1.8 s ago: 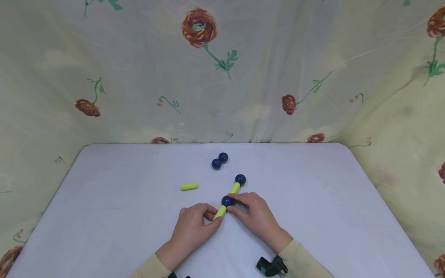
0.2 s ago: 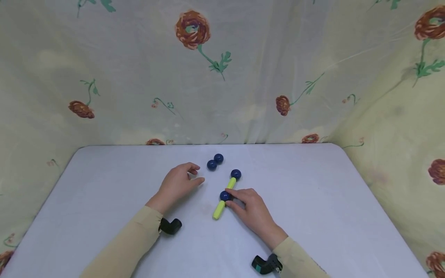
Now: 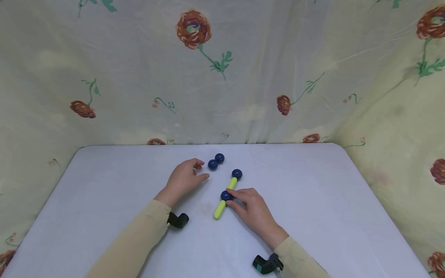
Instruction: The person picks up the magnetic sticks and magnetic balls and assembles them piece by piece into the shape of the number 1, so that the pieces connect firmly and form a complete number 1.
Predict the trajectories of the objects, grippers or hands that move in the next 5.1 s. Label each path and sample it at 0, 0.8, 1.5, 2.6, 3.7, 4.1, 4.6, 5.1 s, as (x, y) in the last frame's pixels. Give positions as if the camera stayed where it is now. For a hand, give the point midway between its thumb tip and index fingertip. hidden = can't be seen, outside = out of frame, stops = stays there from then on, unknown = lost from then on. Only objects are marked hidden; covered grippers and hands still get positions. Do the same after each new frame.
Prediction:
blue magnetic ball: (213, 164) (212, 164) (202, 168) (194, 198) (199, 211) (203, 216) (204, 218) (208, 222)
left hand: (212, 169) (218, 164) (210, 166) (203, 193) (207, 208) (211, 212) (212, 215) (215, 218)

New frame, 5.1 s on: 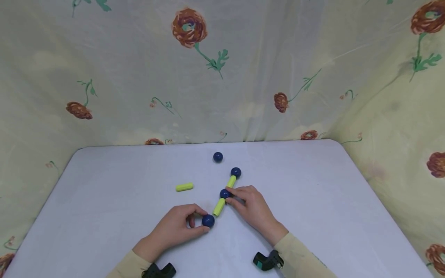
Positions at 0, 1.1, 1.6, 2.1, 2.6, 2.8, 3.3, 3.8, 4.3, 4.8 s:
blue magnetic ball: (208, 221) (211, 221) (211, 221) (212, 219) (213, 216) (213, 215) (214, 214) (214, 214) (216, 211) (219, 207)
blue magnetic ball: (225, 194) (225, 194) (225, 194) (226, 192) (226, 190) (227, 189) (226, 189) (227, 188) (228, 187) (231, 183)
blue magnetic ball: (236, 172) (236, 172) (236, 172) (237, 171) (238, 170) (238, 169) (238, 168) (238, 168) (239, 166) (241, 163)
yellow-green magnetic stick: (232, 181) (232, 181) (232, 181) (233, 180) (233, 178) (233, 178) (233, 177) (233, 177) (235, 175) (237, 171)
yellow-green magnetic stick: (219, 207) (219, 207) (219, 207) (220, 205) (220, 203) (220, 202) (221, 200) (221, 200) (223, 198) (226, 194)
left hand: (215, 217) (218, 217) (218, 216) (217, 214) (217, 212) (216, 210) (194, 191) (187, 184) stops
right hand: (230, 191) (231, 191) (230, 190) (231, 190) (231, 188) (232, 187) (232, 186) (233, 185) (234, 183) (236, 179)

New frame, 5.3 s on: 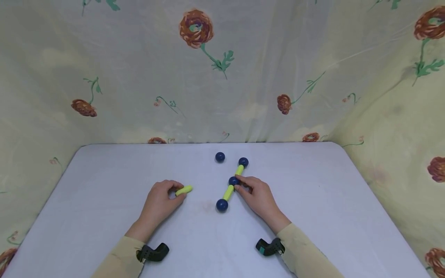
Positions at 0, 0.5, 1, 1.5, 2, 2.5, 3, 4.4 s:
yellow-green magnetic stick: (184, 191) (183, 192) (190, 201) (198, 209) (202, 213) (207, 215) (211, 214) (211, 214)
left hand: (192, 187) (192, 190) (199, 198) (206, 206) (210, 209) (214, 211) stops

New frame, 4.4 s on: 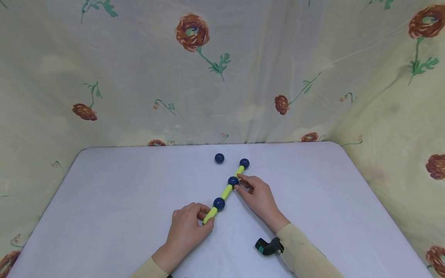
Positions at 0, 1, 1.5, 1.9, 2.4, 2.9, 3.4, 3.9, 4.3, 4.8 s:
left hand: (217, 211) (217, 211) (217, 210) (217, 210) (217, 210) (217, 210) (216, 205) (208, 172) (215, 162) (226, 156)
right hand: (239, 178) (225, 197) stops

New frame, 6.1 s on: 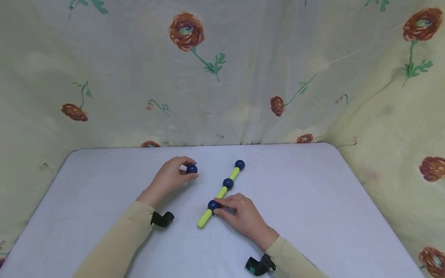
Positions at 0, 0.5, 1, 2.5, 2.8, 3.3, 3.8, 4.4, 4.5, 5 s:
blue magnetic ball: (213, 205) (213, 205) (213, 205) (213, 205) (213, 205) (213, 205) (213, 208) (202, 220) stops
blue magnetic ball: (192, 170) (181, 185) (177, 203) (191, 231) (193, 231) (194, 231) (194, 236) (198, 257) stops
yellow-green magnetic stick: (204, 219) (204, 219) (204, 219) (204, 219) (204, 219) (204, 219) (205, 221) (201, 237) stops
blue magnetic ball: (228, 184) (228, 184) (228, 184) (228, 184) (228, 184) (228, 184) (226, 184) (203, 190) (202, 192) (200, 191)
blue magnetic ball: (240, 164) (240, 164) (240, 164) (240, 164) (240, 164) (240, 164) (237, 165) (205, 167) (202, 168) (199, 168)
yellow-green magnetic stick: (234, 174) (234, 174) (234, 174) (234, 174) (234, 174) (234, 174) (232, 173) (205, 177) (202, 178) (200, 177)
yellow-green magnetic stick: (222, 193) (222, 193) (222, 193) (222, 193) (222, 193) (222, 193) (220, 195) (203, 205) stops
left hand: (203, 168) (193, 182) (188, 198) (201, 227) (203, 227) (204, 227) (206, 230) (206, 251) stops
right hand: (219, 201) (219, 202) (220, 201) (219, 201) (219, 201) (219, 201) (231, 180) (210, 187) (208, 187) (206, 187)

